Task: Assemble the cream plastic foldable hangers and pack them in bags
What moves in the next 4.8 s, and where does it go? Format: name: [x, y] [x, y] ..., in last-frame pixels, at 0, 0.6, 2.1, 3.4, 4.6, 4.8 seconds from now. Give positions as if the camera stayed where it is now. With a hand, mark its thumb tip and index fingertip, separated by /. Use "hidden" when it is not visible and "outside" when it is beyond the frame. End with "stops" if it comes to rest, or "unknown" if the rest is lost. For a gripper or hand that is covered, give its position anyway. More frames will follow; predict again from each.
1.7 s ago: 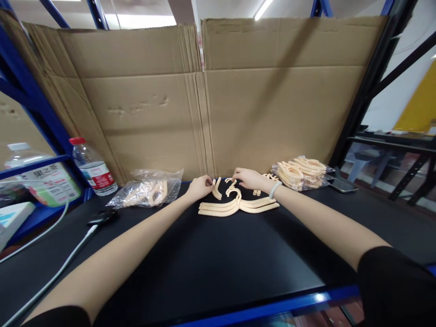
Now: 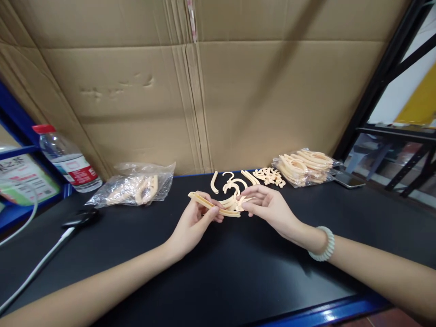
cream plastic hanger arm: [213, 206] [211, 207] [216, 222] [210, 205] [205, 203] [205, 203]
cream plastic hanger hook: [241, 201] [248, 195] [248, 194] [228, 194] stops
cream plastic hanger arm: [248, 178] [248, 178] [248, 178] [248, 178] [239, 185] [236, 178]
left hand: [221, 207]/[213, 204] [219, 208]/[209, 207] [225, 224]/[219, 224] [235, 219]/[228, 217] stops
right hand: [241, 206]/[242, 196] [244, 208]/[250, 192] [238, 212]/[244, 213] [248, 191]/[243, 188] [256, 180]/[253, 177] [251, 190]/[251, 175]

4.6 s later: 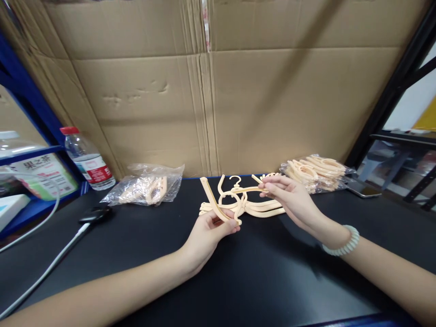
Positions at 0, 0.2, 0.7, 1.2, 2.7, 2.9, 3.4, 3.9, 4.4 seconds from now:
cream plastic hanger arm: [215, 205] [215, 205] [214, 208] [214, 209] [217, 205] [218, 215] [223, 219] stops
cream plastic hanger hook: [234, 196] [234, 197] [231, 203] hidden [240, 182] [241, 190] [242, 191] stops
cream plastic hanger arm: [249, 189] [246, 182] [258, 198] [254, 204] [265, 208] [264, 217] [263, 219] [264, 215] [265, 215]
left hand: [241, 221]/[235, 218] [242, 223]/[235, 219] [243, 228]/[235, 225] [243, 232]/[237, 230] [209, 202]/[206, 196] [208, 211]/[204, 206] [212, 219]/[206, 218] [214, 216]/[208, 215] [211, 216]/[206, 213]
right hand: [265, 184]/[262, 182] [261, 195]/[260, 180] [248, 221]/[246, 212] [244, 227]/[244, 222] [272, 212]/[274, 206] [274, 217]/[276, 212] [273, 219]/[276, 217] [275, 211]/[277, 210] [282, 211]/[274, 204]

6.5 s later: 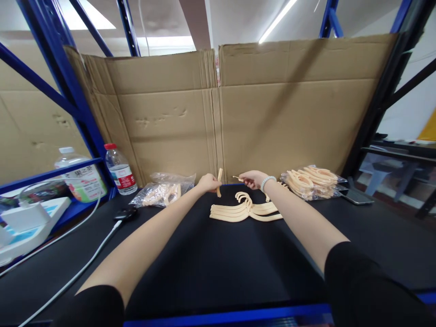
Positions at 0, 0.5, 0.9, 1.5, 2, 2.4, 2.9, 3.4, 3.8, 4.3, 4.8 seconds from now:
cream plastic hanger arm: [219, 183] [224, 195] [224, 201] [229, 209] [229, 208] [226, 206] stops
cream plastic hanger hook: [239, 178] [262, 177] [257, 185] [253, 190] [254, 192] [256, 194] [245, 199] [240, 198] stops
cream plastic hanger arm: [263, 189] [263, 189] [263, 189] [263, 189] [263, 189] [263, 189] [263, 189] [263, 189] [269, 186] [251, 192] [254, 196]
left hand: [224, 182]/[221, 182] [235, 201]/[229, 201] [231, 205]/[226, 201] [235, 212]/[231, 212] [236, 213]/[231, 212] [238, 212]/[229, 208] [245, 218]/[235, 210] [243, 217]/[232, 212] [242, 215]/[233, 209] [243, 215]/[234, 210] [245, 221]/[233, 212]
right hand: [235, 176]/[235, 179] [252, 191]/[256, 191] [252, 204]/[251, 203] [249, 210]/[250, 210] [247, 210]/[251, 211] [246, 212]/[251, 213] [241, 217]/[247, 224] [271, 193]/[262, 197] [266, 184]/[263, 185] [257, 194]/[254, 194] [248, 212]/[250, 191]

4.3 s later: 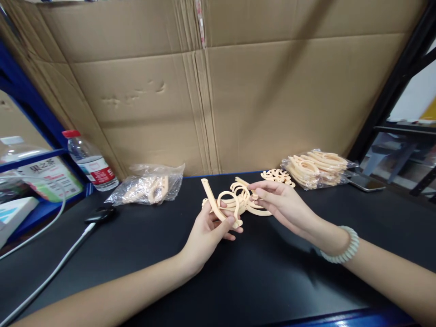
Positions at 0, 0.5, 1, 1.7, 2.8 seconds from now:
cream plastic hanger hook: [232, 196] [234, 197] hidden hidden [239, 179]
cream plastic hanger arm: [247, 186] [252, 191] [248, 197] [247, 205] [263, 202]
left hand: [238, 216]/[228, 208] [240, 223]/[225, 211] [239, 224]/[225, 215] [239, 228]/[224, 218] [217, 203]/[214, 200]
right hand: [255, 189]/[251, 188] [244, 212]/[246, 184] [240, 214]/[236, 205] [238, 224]/[238, 219] [276, 202]/[279, 199]

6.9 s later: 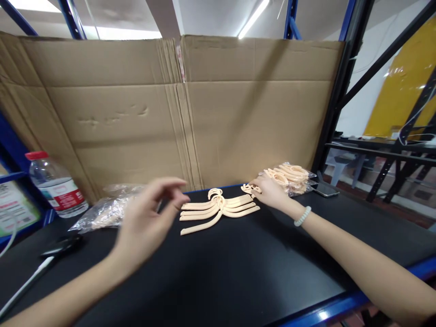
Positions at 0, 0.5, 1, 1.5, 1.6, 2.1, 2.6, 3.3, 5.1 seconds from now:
cream plastic hanger arm: [202, 226] [207, 224] [203, 220] [200, 214] [200, 213] [199, 213] [199, 214] [199, 212] [196, 242]
cream plastic hanger hook: [219, 199] [220, 198] [216, 192] [215, 179] [214, 177] [210, 188] [213, 189] [209, 176] [221, 217]
cream plastic hanger arm: [242, 213] [241, 213] [239, 213] [238, 211] [237, 210] [236, 207] [236, 209] [233, 204] [244, 233]
small cream plastic hanger clip: [257, 189] [252, 192] [258, 179] [250, 177] [252, 175] [253, 187] [251, 192] [252, 188] [266, 218]
right hand: [251, 190]/[248, 188] [257, 193]/[254, 196] [261, 180]/[265, 182] [253, 188]/[254, 191] [252, 189]/[253, 191] [252, 197]/[254, 198] [250, 202]/[255, 204] [248, 198]/[252, 197] [271, 191]/[269, 194]

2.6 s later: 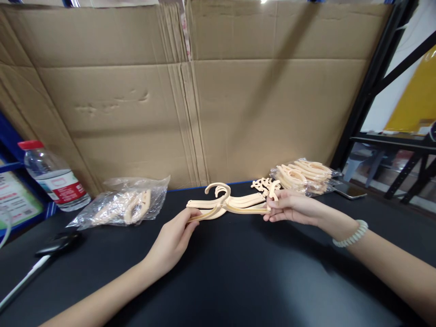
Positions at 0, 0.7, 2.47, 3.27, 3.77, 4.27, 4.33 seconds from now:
cream plastic hanger arm: [215, 216] [215, 216] [215, 216] [210, 221] [210, 222] [203, 213] [203, 214]
cream plastic hanger hook: hidden hidden [226, 193] [226, 192] [224, 192] [228, 173] [227, 171]
cream plastic hanger arm: [206, 215] [206, 213] [204, 251] stops
cream plastic hanger hook: [221, 186] [218, 171] [232, 219] stops
cream plastic hanger arm: [248, 211] [245, 204] [259, 240] stops
small cream plastic hanger clip: [273, 193] [275, 189] [294, 229] stops
small cream plastic hanger clip: hidden hidden hidden [283, 195] [282, 189] [281, 182] [277, 184]
left hand: [196, 221]/[201, 219] [197, 220]/[204, 215] [192, 218]/[194, 216] [196, 219]/[199, 216] [198, 216]/[196, 220] [190, 212]/[188, 215] [190, 214]/[189, 216]
right hand: [266, 203]/[271, 205] [263, 199]/[267, 197] [287, 190]/[284, 193] [282, 197]/[282, 199] [280, 192]/[280, 196] [282, 175]/[280, 177] [279, 177]/[276, 180]

